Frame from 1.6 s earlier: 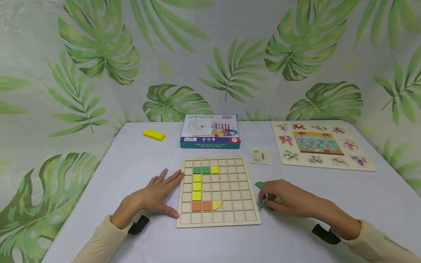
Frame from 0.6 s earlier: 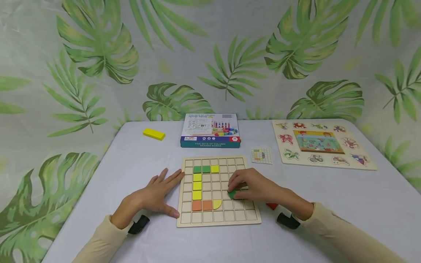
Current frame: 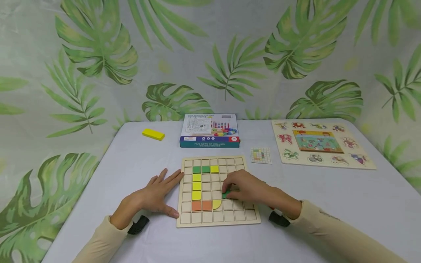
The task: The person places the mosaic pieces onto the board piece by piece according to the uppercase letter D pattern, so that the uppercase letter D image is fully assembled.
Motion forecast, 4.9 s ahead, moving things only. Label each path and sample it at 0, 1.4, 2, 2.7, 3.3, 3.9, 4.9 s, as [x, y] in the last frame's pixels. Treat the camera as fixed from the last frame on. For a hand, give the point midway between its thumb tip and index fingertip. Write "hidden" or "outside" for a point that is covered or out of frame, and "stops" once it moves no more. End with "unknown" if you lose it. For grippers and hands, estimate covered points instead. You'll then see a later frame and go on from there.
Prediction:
red square tile: hidden hidden hidden [271, 203] [272, 204] [271, 204] [261, 195]
right hand: [227, 195] [229, 198] [240, 195] [270, 203] [276, 201] [275, 201] [264, 192]

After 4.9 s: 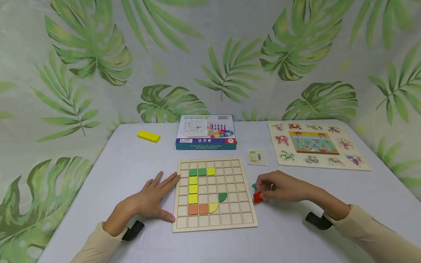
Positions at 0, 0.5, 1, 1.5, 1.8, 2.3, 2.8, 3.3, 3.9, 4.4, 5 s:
red square tile: [258, 197] [234, 188] [222, 185] stops
green quarter-circle tile: [255, 186] hidden hidden hidden hidden hidden hidden [256, 185] [256, 184] [254, 182] [246, 179]
right hand: [261, 195] [238, 185] [226, 182] [226, 189] [226, 190] [237, 182] [253, 183] [258, 185] [257, 185] [254, 181] [245, 174]

